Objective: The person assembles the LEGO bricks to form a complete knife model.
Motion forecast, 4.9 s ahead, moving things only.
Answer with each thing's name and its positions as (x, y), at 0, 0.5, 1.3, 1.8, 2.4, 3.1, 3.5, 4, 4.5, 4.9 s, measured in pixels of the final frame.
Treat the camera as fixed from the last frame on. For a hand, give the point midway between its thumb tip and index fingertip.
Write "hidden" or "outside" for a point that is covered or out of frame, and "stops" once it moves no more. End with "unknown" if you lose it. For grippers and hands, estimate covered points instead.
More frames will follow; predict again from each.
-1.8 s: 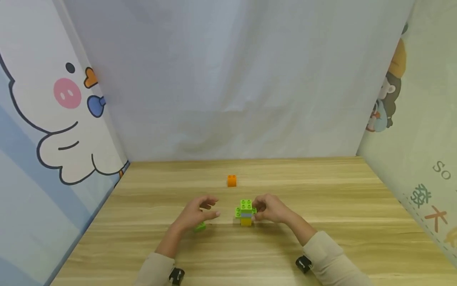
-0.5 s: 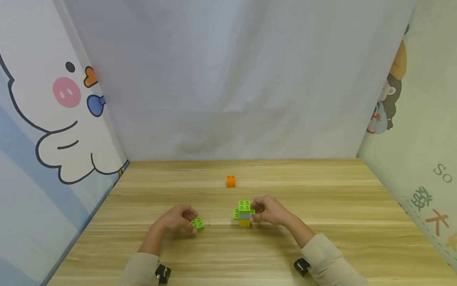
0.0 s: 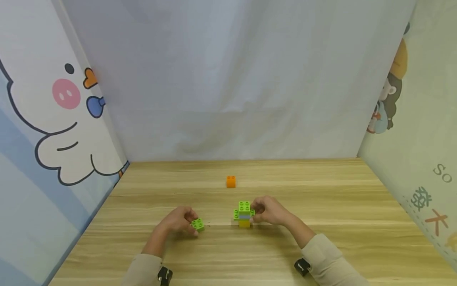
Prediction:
small green square brick: (198, 225) (201, 222) (215, 215) (221, 211) (227, 207) (234, 203) (238, 201) (240, 201) (244, 202) (244, 202)
left hand: (196, 222) (200, 218) (213, 210) (219, 207) (225, 202) (232, 198) (236, 196) (237, 196) (241, 197) (242, 198)

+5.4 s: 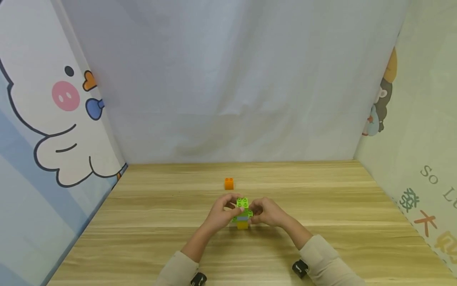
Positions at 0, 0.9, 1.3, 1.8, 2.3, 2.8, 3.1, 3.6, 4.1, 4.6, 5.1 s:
left hand: (240, 200) (240, 200) (240, 200) (238, 199) (228, 193) (223, 186) (223, 183) stops

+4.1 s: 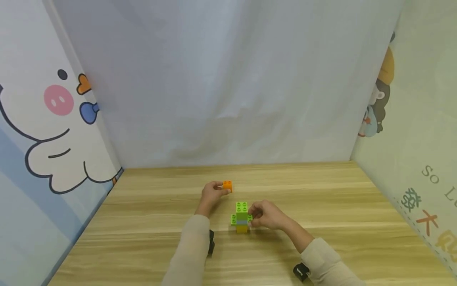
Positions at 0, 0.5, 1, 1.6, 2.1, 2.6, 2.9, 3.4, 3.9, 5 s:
orange curved brick: (227, 186) (227, 185) (226, 185) (224, 182) (227, 181) (231, 183) (234, 185) (233, 186) (231, 187) (240, 191)
left hand: (224, 184) (225, 184) (224, 185) (222, 182) (224, 180) (229, 180) (232, 182) (232, 185) (231, 186) (236, 189)

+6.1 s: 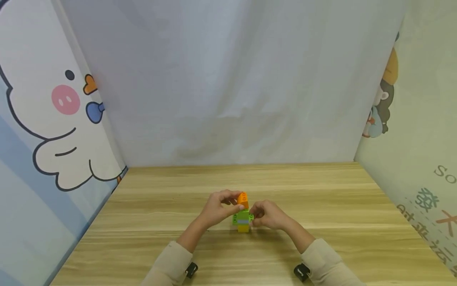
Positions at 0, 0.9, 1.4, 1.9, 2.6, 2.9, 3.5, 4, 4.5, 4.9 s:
small green square brick: (243, 211) (243, 211) (243, 211) (243, 211) (243, 211) (243, 211) (243, 211) (245, 221) (245, 215) (244, 209)
orange curved brick: (243, 200) (242, 202) (243, 201) (246, 208) (246, 208) (246, 209) (248, 209) (248, 205) (247, 199) (246, 194)
left hand: (240, 197) (239, 200) (242, 197) (246, 203) (246, 204) (245, 205) (246, 206) (242, 203) (241, 200) (239, 196)
right hand: (246, 215) (245, 217) (245, 217) (249, 222) (250, 222) (249, 222) (251, 223) (250, 219) (249, 207) (247, 207)

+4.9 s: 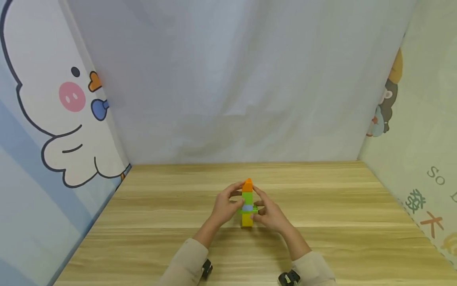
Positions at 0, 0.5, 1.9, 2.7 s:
left hand: (241, 188) (240, 186) (240, 191) (241, 197)

